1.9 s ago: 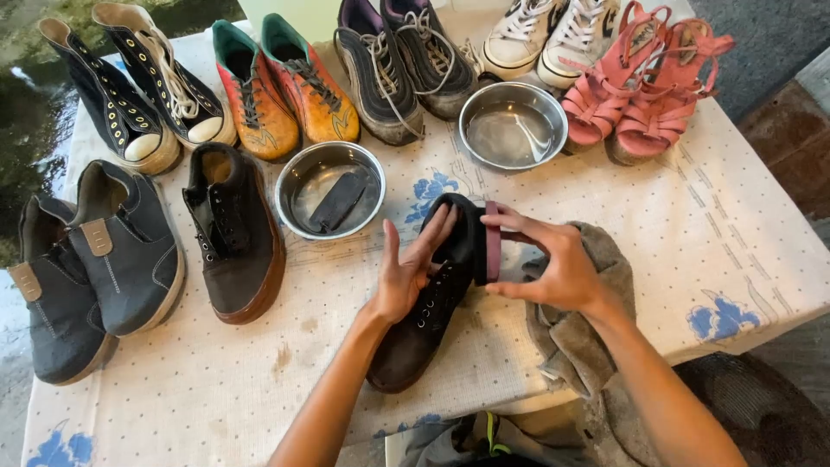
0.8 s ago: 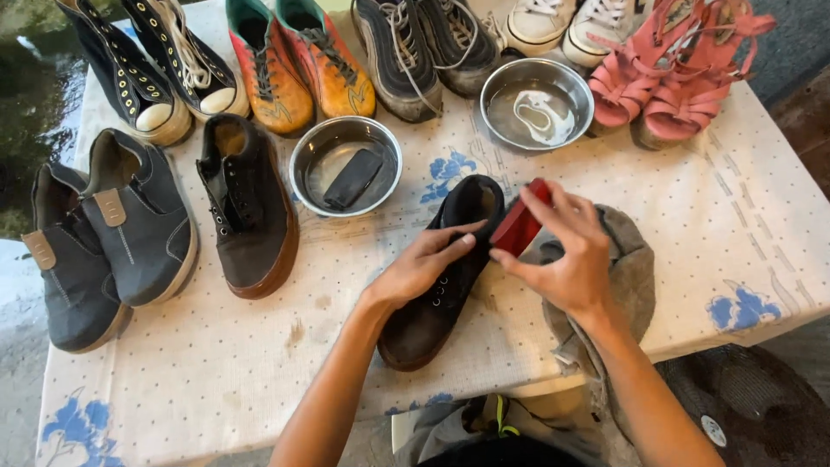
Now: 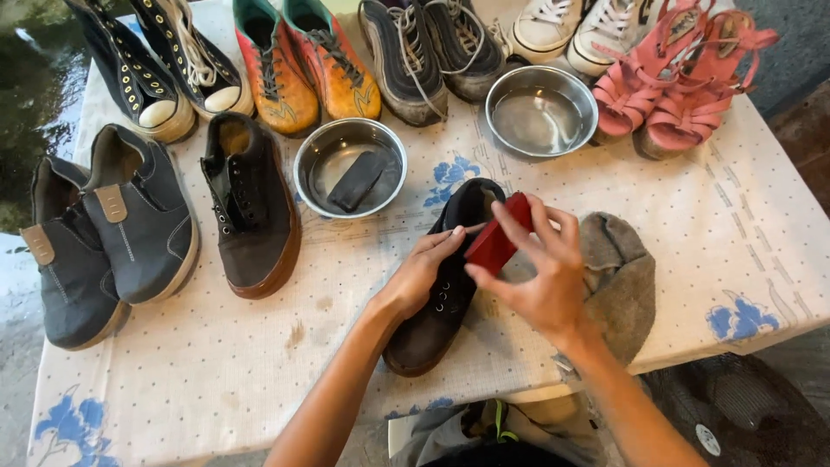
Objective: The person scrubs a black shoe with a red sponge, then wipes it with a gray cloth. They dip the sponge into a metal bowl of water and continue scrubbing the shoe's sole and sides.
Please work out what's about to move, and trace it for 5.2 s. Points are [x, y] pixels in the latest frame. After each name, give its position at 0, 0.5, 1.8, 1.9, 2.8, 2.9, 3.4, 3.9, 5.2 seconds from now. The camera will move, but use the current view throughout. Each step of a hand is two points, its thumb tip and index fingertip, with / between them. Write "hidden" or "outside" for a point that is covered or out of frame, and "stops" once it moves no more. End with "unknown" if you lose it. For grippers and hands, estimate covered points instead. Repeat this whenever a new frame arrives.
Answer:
red-backed scrubbing sponge: [498, 235] [501, 228] [521, 191] [511, 213] [517, 165] [509, 188] [514, 171] [522, 183] [491, 233]
left hand: [476, 223]/[494, 228] [478, 218]/[492, 230] [477, 243]/[487, 217] [475, 243]/[486, 217] [479, 254]/[489, 226] [478, 253]/[490, 224] [480, 255]/[490, 229] [466, 243]/[478, 227] [461, 224]/[484, 219]
right hand: [470, 263]/[498, 206] [472, 261]/[491, 203] [499, 231]/[518, 168] [499, 259]/[502, 194] [503, 211]/[510, 142] [501, 232]/[494, 168] [503, 215]/[499, 155] [502, 223]/[508, 165] [464, 268]/[476, 208]

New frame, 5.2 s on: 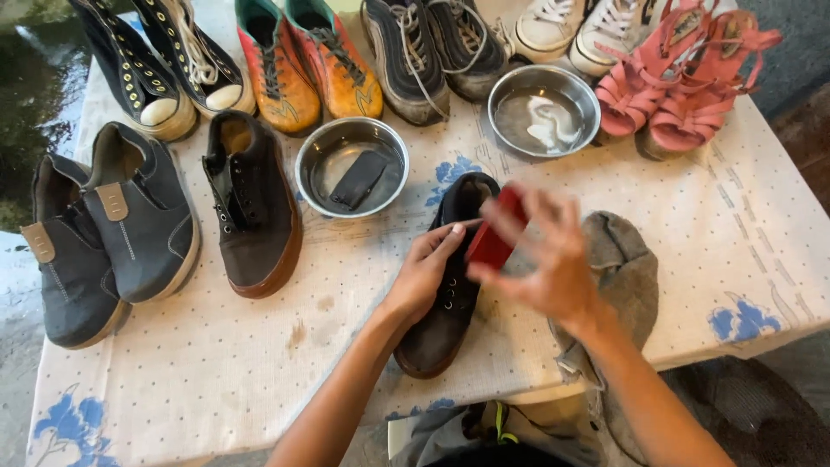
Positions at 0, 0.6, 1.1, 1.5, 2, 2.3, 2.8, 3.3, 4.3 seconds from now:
red-backed scrubbing sponge: [495, 232] [480, 258] [471, 274] [480, 262] [495, 227] [484, 260] [491, 220] [479, 270] [485, 252]
left hand: [465, 223]/[488, 218] [462, 225]/[481, 211] [419, 215]/[481, 211] [415, 215]/[482, 215] [401, 215]/[482, 211] [396, 216]/[484, 211] [399, 217]/[488, 211] [392, 216]/[481, 212] [405, 215]/[481, 196]
right hand: [468, 266]/[480, 206] [459, 298]/[459, 238] [455, 322]/[453, 261] [467, 301]/[465, 249] [476, 267]/[488, 211] [473, 308]/[471, 247] [472, 259]/[485, 205] [467, 312]/[463, 260] [465, 290]/[462, 242]

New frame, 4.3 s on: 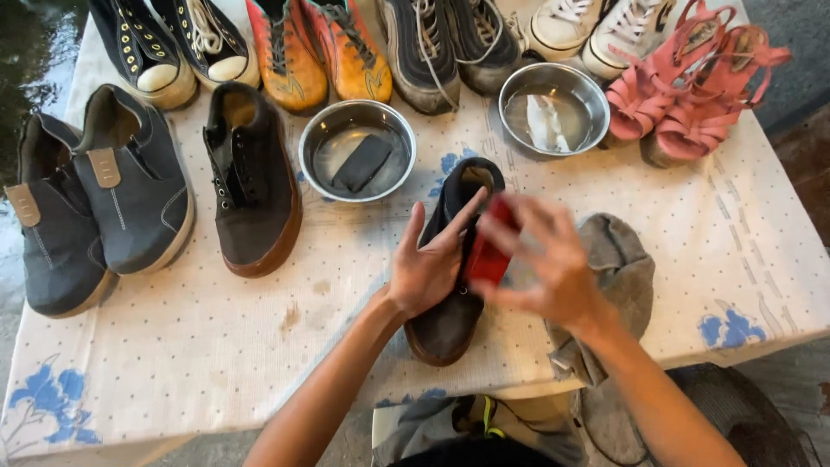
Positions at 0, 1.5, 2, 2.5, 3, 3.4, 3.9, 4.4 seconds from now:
black lace-up shoe with brown sole: [455, 262] [456, 260] [456, 267] [448, 263] [457, 262] [456, 265] [456, 271] [471, 289]
red-backed scrubbing sponge: [492, 245] [522, 197] [411, 119] [319, 140] [326, 149] [347, 142] stops
gray cloth: [603, 296] [603, 296] [603, 296] [603, 296] [603, 296] [603, 296] [588, 297] [590, 245]
left hand: [414, 203]/[490, 189] [406, 200]/[486, 197] [453, 222]/[490, 206] [458, 223]/[479, 215] [451, 218]/[480, 202] [449, 231]/[495, 201] [426, 227]/[488, 202] [463, 219]/[509, 216]
right hand: [469, 282]/[470, 233] [494, 235]/[517, 179] [379, 153]/[398, 85] [298, 165]/[326, 123] [299, 155]/[328, 130] [520, 219]/[515, 167] [553, 317]/[591, 261] [616, 235]/[614, 208]

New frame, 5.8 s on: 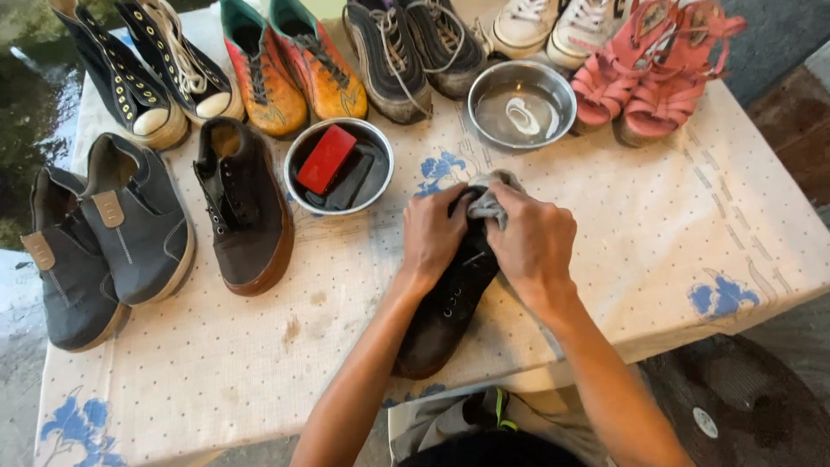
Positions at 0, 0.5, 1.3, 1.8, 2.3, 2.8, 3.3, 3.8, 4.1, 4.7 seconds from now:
gray cloth: [506, 218] [544, 280] [495, 217] [503, 212] [510, 225] [516, 265] [540, 313] [525, 247] [514, 252] [499, 298]
left hand: [474, 196]/[473, 182] [451, 183]/[452, 171] [456, 182]/[454, 169] [454, 179]/[453, 169] [460, 181]/[460, 172] [455, 180]/[455, 174] [454, 180]/[452, 168] [493, 220]/[486, 188] [492, 199]/[490, 175] [453, 209]/[481, 180]
right hand: [491, 214]/[490, 186] [512, 271]/[503, 246] [461, 173]/[471, 148] [464, 192]/[472, 183] [476, 203]/[490, 211] [486, 232]/[489, 234] [501, 277]/[499, 265] [511, 197]/[506, 181] [508, 208]/[490, 181] [486, 270]/[471, 255]

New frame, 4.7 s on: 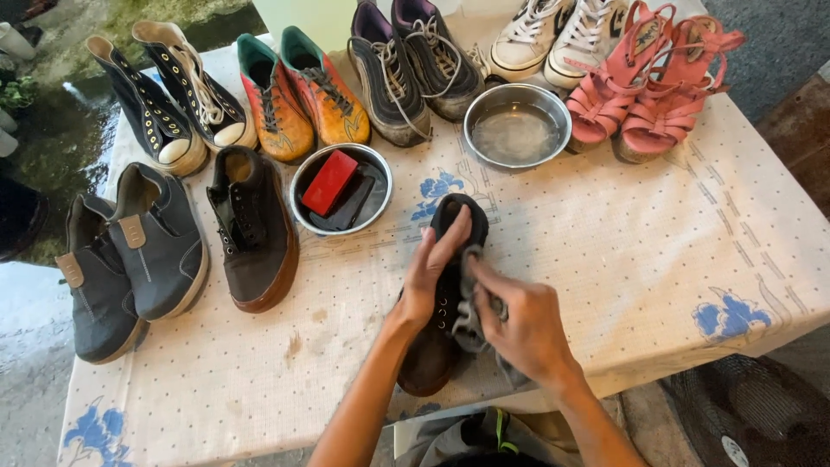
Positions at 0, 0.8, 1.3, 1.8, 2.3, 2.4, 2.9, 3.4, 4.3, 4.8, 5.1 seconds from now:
gray cloth: [486, 318] [485, 296] [477, 327] [462, 308] [492, 326] [481, 289] [482, 330] [501, 352] [486, 355] [505, 340] [498, 317]
left hand: [437, 232]/[468, 203] [469, 263]/[468, 223] [444, 245]/[465, 228] [438, 241]/[467, 228] [436, 241]/[465, 225] [440, 240]/[464, 222] [395, 231]/[464, 228] [410, 238]/[465, 230] [421, 240]/[470, 229] [461, 275]/[475, 280] [455, 264]/[446, 297]
right hand: [472, 291]/[459, 275] [487, 267]/[483, 236] [470, 309]/[454, 291] [445, 307]/[434, 276] [491, 292]/[484, 266] [482, 276]/[470, 253] [444, 335]/[435, 297] [495, 330]/[474, 301] [446, 361]/[438, 323] [498, 318]/[480, 294] [469, 300]/[461, 272]

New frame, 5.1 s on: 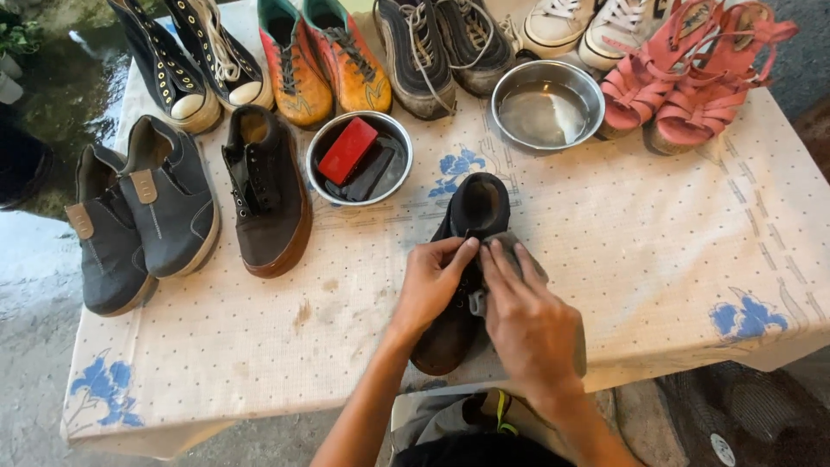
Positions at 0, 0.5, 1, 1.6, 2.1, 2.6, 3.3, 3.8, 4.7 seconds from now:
gray cloth: [516, 298] [504, 339] [511, 301] [499, 329] [516, 308] [494, 303] [510, 351] [504, 291] [533, 349]
left hand: [476, 242]/[464, 275] [473, 236]/[450, 270] [462, 258]/[472, 253] [461, 250]/[470, 261] [462, 252]/[471, 232] [457, 251]/[462, 245] stops
right hand: [488, 280]/[482, 251] [479, 335]/[467, 302] [501, 275]/[501, 247] [477, 326]/[467, 298] [514, 284]/[505, 258] [483, 293]/[470, 266] [490, 343]/[467, 314] [492, 272]/[480, 248] [507, 326]/[483, 297]

